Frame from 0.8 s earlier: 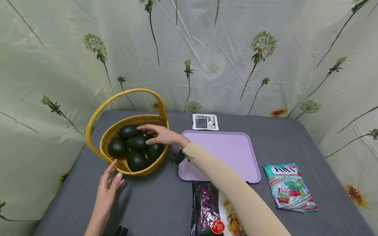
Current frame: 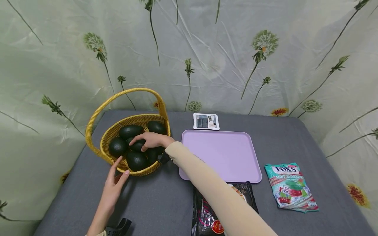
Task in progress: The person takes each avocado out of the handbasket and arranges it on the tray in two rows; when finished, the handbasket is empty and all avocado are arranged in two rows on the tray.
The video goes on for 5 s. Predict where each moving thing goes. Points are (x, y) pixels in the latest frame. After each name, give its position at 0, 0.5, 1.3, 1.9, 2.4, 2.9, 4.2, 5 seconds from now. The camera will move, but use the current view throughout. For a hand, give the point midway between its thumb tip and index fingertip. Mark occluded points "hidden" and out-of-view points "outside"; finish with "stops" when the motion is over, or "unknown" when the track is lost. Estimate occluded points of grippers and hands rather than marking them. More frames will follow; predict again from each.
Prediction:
dark green avocado: (138, 144) (138, 144) (168, 128) (195, 136) stops
right hand: (133, 149) (132, 148) (161, 126) (189, 134) (188, 135) (190, 135) (193, 133) (154, 129)

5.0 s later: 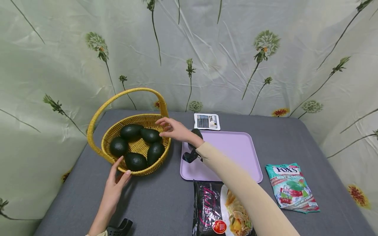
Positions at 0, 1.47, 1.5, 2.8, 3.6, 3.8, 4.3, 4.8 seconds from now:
dark green avocado: (151, 136) (180, 124) (184, 124) (218, 140) stops
right hand: (155, 129) (174, 122) (178, 121) (215, 136) (218, 130) (213, 126) (162, 134) (144, 154)

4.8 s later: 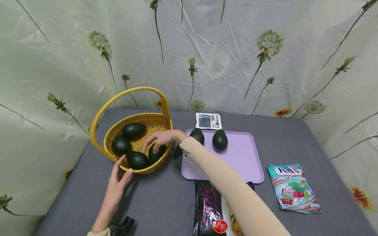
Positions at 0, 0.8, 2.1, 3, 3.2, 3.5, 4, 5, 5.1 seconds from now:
dark green avocado: (157, 153) (161, 136) (246, 141) stops
dark green avocado: (138, 161) (138, 161) (138, 161) (138, 161) (138, 161) (138, 161) (138, 161) (147, 155) (146, 151)
right hand: (146, 153) (154, 133) (242, 135) (243, 136) (244, 131) (230, 126) (174, 133) (135, 155) (136, 152)

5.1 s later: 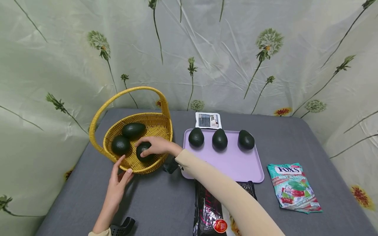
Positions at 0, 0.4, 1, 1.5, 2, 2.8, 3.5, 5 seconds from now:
dark green avocado: (145, 151) (158, 139) (194, 151) (195, 162) stops
right hand: (135, 152) (150, 138) (188, 147) (189, 159) (189, 159) (195, 153) (185, 137) (116, 148)

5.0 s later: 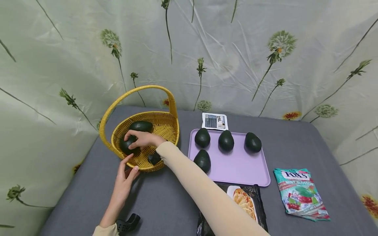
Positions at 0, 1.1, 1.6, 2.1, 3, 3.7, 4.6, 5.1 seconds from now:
dark green avocado: (129, 144) (176, 131) (229, 143) (229, 165) stops
right hand: (124, 145) (169, 129) (224, 140) (224, 162) (225, 165) (230, 156) (162, 124) (139, 127)

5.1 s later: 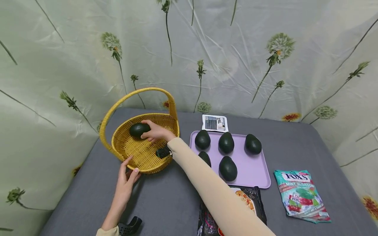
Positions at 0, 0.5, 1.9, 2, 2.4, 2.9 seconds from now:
dark green avocado: (140, 130) (137, 137) (236, 141) (247, 147) (260, 169) (260, 170)
right hand: (139, 129) (131, 134) (232, 135) (244, 141) (255, 163) (254, 164)

